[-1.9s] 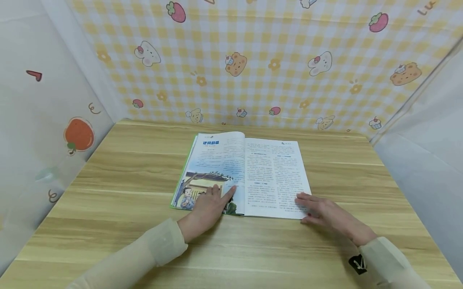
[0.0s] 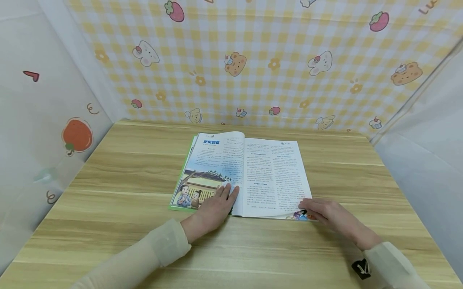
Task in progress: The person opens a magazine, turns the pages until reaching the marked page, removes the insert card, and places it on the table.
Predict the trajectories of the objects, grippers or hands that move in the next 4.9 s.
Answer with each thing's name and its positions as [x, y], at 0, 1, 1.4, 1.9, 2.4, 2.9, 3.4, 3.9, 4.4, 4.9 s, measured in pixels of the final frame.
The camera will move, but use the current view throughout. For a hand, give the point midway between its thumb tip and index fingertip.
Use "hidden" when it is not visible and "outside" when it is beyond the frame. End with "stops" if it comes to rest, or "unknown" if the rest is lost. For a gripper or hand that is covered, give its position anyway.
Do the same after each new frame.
left hand: [228, 198] [229, 196] [236, 193] [263, 198] [275, 189] [258, 174] [240, 170] [234, 174] [232, 180] [226, 186]
right hand: [303, 212] [306, 208] [305, 201] [298, 194] [291, 189] [295, 188] [299, 197] [296, 208] [296, 210] [295, 212]

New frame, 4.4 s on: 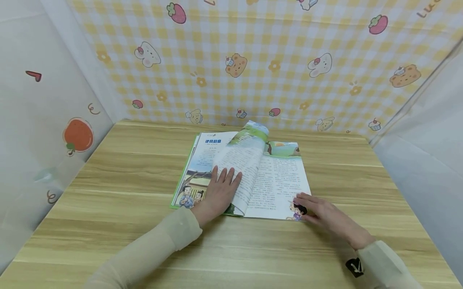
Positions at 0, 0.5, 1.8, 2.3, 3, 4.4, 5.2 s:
left hand: [232, 180] [226, 187] [219, 195] [222, 195] [222, 196] [259, 196] [277, 185]
right hand: [297, 210] [296, 212] [297, 211] [300, 212] [303, 212] [296, 188] [294, 187]

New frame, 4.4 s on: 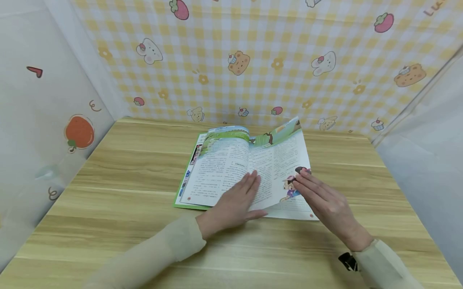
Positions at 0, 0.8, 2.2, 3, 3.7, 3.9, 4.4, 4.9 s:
left hand: [260, 196] [279, 184] [238, 170] [233, 184] [236, 189] [233, 194] stops
right hand: [298, 188] [296, 187] [298, 210] stops

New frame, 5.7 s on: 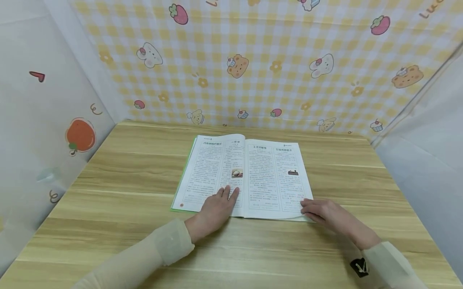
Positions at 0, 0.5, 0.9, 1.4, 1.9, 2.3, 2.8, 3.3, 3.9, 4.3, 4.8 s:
left hand: [229, 198] [230, 199] [230, 198] [230, 198] [233, 195] [247, 198] [272, 196] [272, 186] [242, 170] [231, 171] [230, 175]
right hand: [303, 216] [304, 213] [304, 206] [308, 200] [304, 195] [301, 193] [292, 194] [285, 195] [298, 195] [297, 208] [298, 210]

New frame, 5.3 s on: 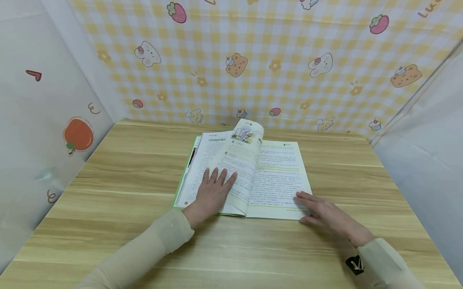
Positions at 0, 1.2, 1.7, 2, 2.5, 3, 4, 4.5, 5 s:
left hand: [228, 183] [221, 195] [222, 196] [220, 196] [226, 196] [227, 198] [234, 197] [257, 196] [274, 192]
right hand: [296, 211] [297, 212] [299, 211] [301, 212] [304, 213] [303, 211] [300, 193] [294, 191] [291, 190]

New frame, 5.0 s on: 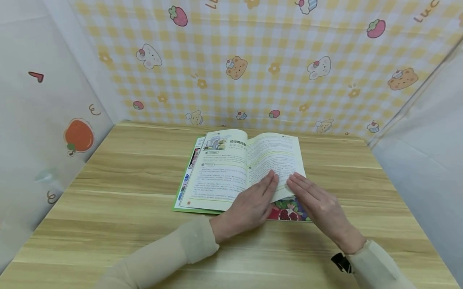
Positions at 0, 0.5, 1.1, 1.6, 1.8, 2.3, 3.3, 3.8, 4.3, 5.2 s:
left hand: [273, 193] [264, 185] [239, 177] [236, 178] [235, 179] [230, 183] [232, 189] [229, 193] [226, 199] [221, 202]
right hand: [290, 190] [286, 189] [296, 196] [296, 207] [296, 209] [293, 212] [294, 212] [293, 212] [293, 210] [283, 196]

